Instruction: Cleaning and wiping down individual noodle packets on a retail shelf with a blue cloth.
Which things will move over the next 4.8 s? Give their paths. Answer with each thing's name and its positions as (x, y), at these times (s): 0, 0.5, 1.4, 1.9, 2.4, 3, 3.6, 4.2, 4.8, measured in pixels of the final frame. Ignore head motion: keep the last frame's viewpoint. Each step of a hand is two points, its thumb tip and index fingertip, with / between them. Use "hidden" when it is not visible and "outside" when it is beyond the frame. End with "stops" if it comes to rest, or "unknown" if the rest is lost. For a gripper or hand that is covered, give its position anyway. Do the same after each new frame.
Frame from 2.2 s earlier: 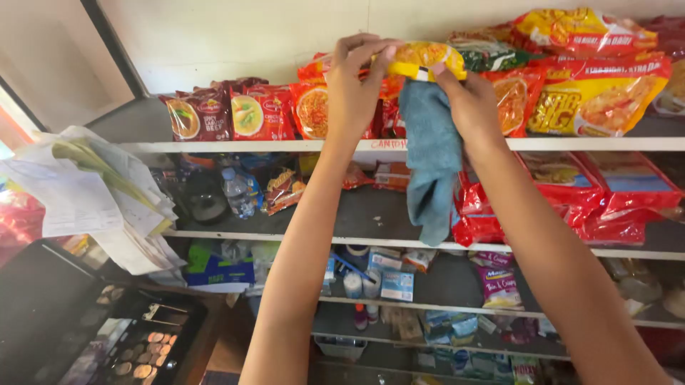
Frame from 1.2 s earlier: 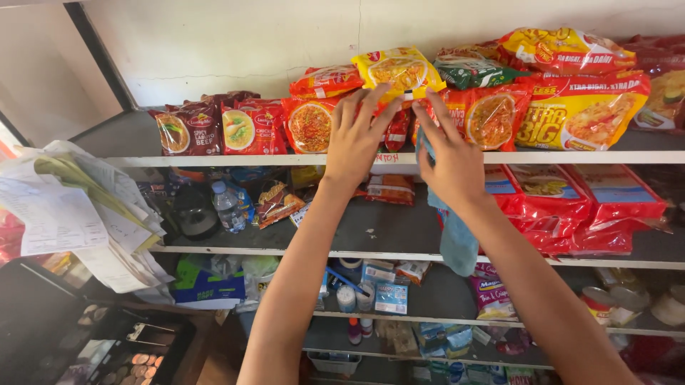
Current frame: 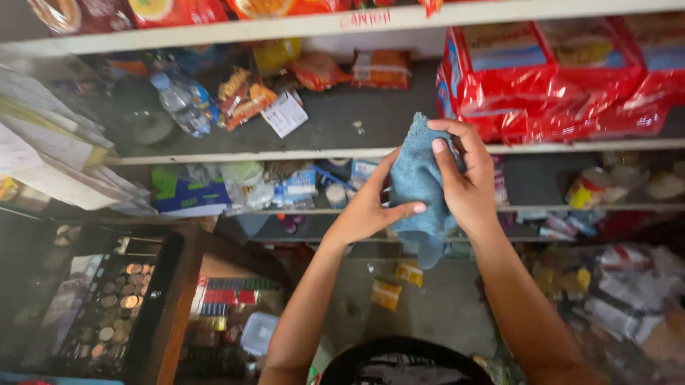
blue cloth: (422, 187) (401, 213) (409, 226) (394, 239) (420, 234) (456, 224) (430, 232) (405, 254) (429, 235)
left hand: (422, 208)/(409, 147) (375, 191)/(375, 184) (417, 244)/(406, 189) (385, 216)/(405, 200) (401, 209)/(404, 197) (440, 202)/(444, 189) (418, 200)/(419, 167) (392, 235)/(410, 218) (363, 206)/(408, 186)
right hand: (436, 143)/(433, 127) (434, 202)/(443, 175) (408, 209)/(408, 205) (413, 229)/(416, 207) (441, 219)/(456, 206) (478, 202)/(494, 165) (469, 194)/(438, 189) (418, 243)/(391, 232) (485, 211)/(466, 201)

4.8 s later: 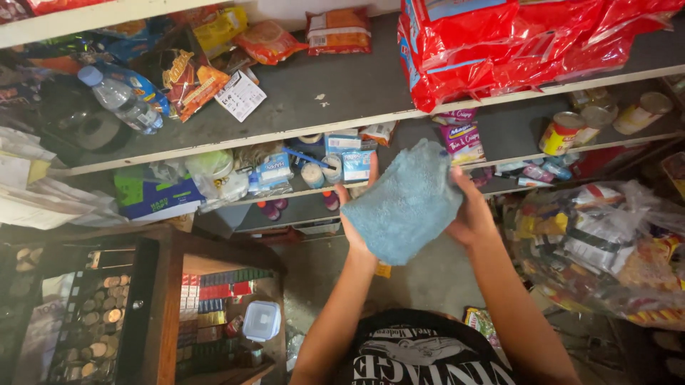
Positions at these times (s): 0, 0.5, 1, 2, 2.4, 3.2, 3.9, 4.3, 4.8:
blue cloth: (405, 203) (466, 139) (485, 102) (491, 120) (487, 163) (465, 268) (459, 243) (447, 220) (433, 224)
red bihon noodle packet: (458, 21) (458, 21) outside outside (505, 27) (433, 173) (409, 198) (400, 216) (387, 218)
left hand: (334, 184)/(377, 156) (378, 121)/(397, 102) (430, 74)/(420, 45) (437, 90)/(431, 84) (422, 137)/(419, 127) (375, 167)/(411, 157) (367, 194)/(394, 183) (360, 198)/(389, 187) (352, 199)/(384, 191)
right hand: (457, 171)/(438, 163) (497, 117)/(497, 96) (492, 66)/(513, 31) (509, 64)/(523, 45) (524, 91)/(494, 89) (464, 214)/(467, 179) (398, 248)/(383, 212) (428, 207)/(406, 170) (416, 210)/(397, 178)

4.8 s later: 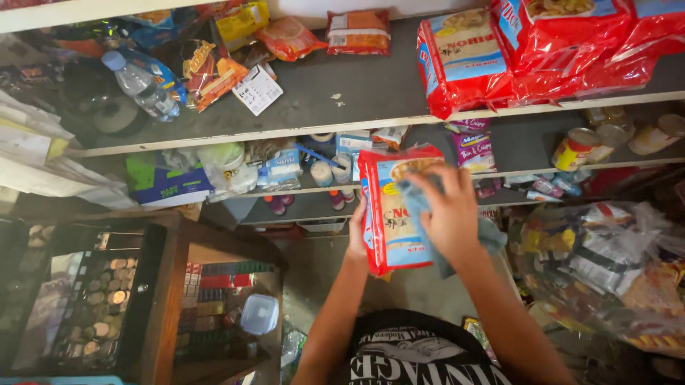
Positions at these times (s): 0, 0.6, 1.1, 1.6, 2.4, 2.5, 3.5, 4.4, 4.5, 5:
blue cloth: (444, 222) (440, 226) (413, 243) (423, 249) (419, 242) (416, 237) (390, 249) (404, 231) (399, 228) (398, 238)
red bihon noodle packet: (402, 210) (398, 209) (390, 202) (392, 206) (383, 208) (384, 207) (370, 206) (370, 215) (373, 217) (373, 221)
left hand: (362, 194)/(395, 188) (358, 193)/(392, 189) (349, 195)/(381, 187) (351, 202)/(372, 197) (340, 200)/(376, 192) (341, 199)/(376, 192) (329, 201)/(358, 190) (334, 209)/(363, 201) (336, 209)/(365, 201) (334, 211)/(366, 206)
right hand: (427, 208)/(411, 174) (429, 204)/(413, 170) (402, 226)/(377, 197) (371, 246)/(355, 223) (417, 223)/(400, 189) (413, 224)/(402, 188) (377, 257)/(349, 233) (397, 203)/(381, 178) (396, 200)/(382, 169) (393, 211)/(371, 186)

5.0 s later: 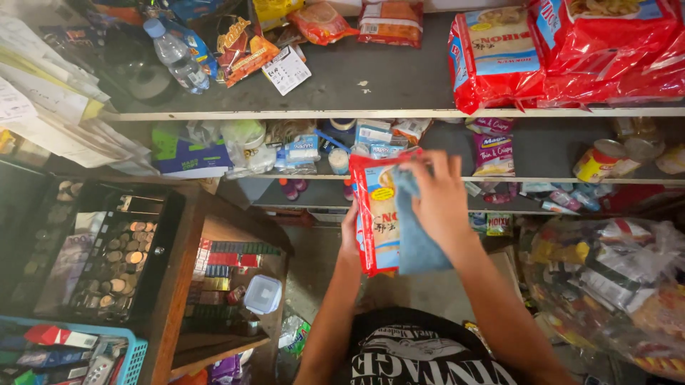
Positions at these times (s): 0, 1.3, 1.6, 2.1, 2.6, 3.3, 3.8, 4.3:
blue cloth: (420, 227) (434, 224) (437, 192) (391, 195) (439, 195) (440, 206) (465, 217) (456, 212)
red bihon noodle packet: (392, 210) (370, 187) (379, 199) (403, 199) (418, 206) (425, 202) (424, 207) (424, 222)
left hand: (354, 195)/(386, 193) (335, 188)/(362, 174) (343, 193)/(372, 178) (362, 199)/(382, 181) (386, 200)/(404, 194) (392, 187)/(420, 185) (390, 190)/(418, 189) (394, 205)/(411, 204)
right hand: (417, 199)/(399, 171) (442, 210)/(428, 188) (425, 150)/(431, 132) (380, 226)/(371, 195) (435, 190)/(443, 156) (451, 221)/(436, 195) (469, 228)/(455, 194) (458, 185)/(458, 163)

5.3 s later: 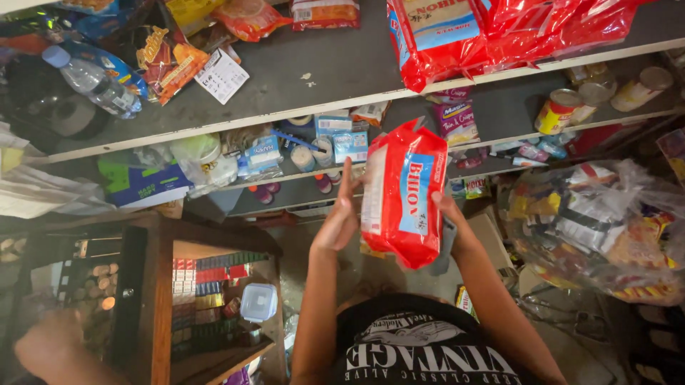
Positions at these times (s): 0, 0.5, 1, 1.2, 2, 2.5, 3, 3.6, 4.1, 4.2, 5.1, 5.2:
blue cloth: (445, 237) (437, 215) (425, 184) (406, 233) (422, 171) (427, 195) (409, 210) (433, 232) (409, 263) (407, 264) (425, 201) (423, 215)
red bihon noodle packet: (404, 195) (389, 195) (383, 195) (371, 181) (391, 200) (399, 195) (381, 187) (396, 192) (390, 195) (388, 197) (384, 203) (374, 200)
left hand: (343, 202)/(353, 164) (377, 209)/(362, 172) (376, 206)/(350, 161) (360, 197)/(340, 163) (381, 214)/(363, 167) (383, 204)/(367, 166) (366, 196)/(349, 166) (373, 195)/(358, 162) (341, 192)/(354, 173) (345, 195)/(372, 186) (348, 207)/(369, 197) (340, 203)/(362, 191)
right hand: (435, 196)/(421, 181) (429, 195)/(433, 173) (415, 203)/(389, 175) (401, 256)/(370, 233) (410, 187)/(392, 167) (421, 213)/(401, 193) (415, 234)/(392, 218) (406, 198)/(421, 163) (428, 192)/(407, 190) (424, 192)/(403, 191) (385, 225)/(358, 201) (388, 247)/(357, 228)

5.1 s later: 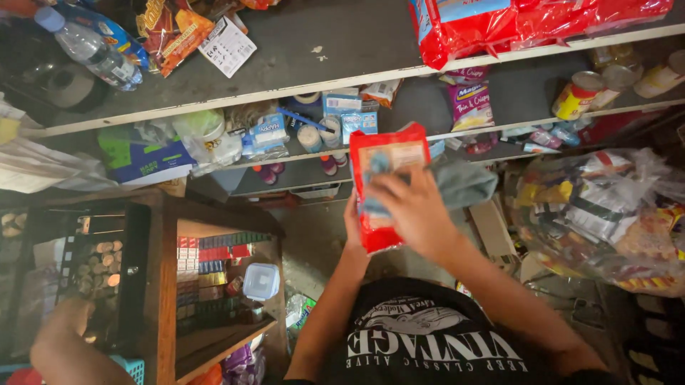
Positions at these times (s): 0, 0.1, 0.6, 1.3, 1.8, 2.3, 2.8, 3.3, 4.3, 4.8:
blue cloth: (439, 187) (435, 202) (428, 173) (421, 206) (415, 193) (411, 161) (396, 201) (393, 216) (407, 210) (420, 192)
red bihon noodle packet: (392, 186) (382, 183) (387, 189) (377, 175) (380, 185) (377, 196) (362, 184) (352, 186) (367, 182) (365, 187)
left hand: (354, 190)/(376, 180) (347, 186)/(370, 173) (347, 189)/(372, 176) (341, 176)/(368, 163) (341, 185)/(367, 171) (337, 191)/(362, 187) (322, 185)/(349, 172) (314, 190)/(339, 173) (329, 188)/(354, 174) (332, 196)/(347, 185)
right hand: (395, 211)/(368, 185) (397, 233)/(366, 213) (418, 190)/(390, 168) (396, 239)/(367, 210) (409, 217)/(383, 187) (402, 175)/(376, 147) (398, 220)/(367, 198) (390, 241)/(358, 209) (375, 241)/(344, 211) (402, 165)/(399, 144)

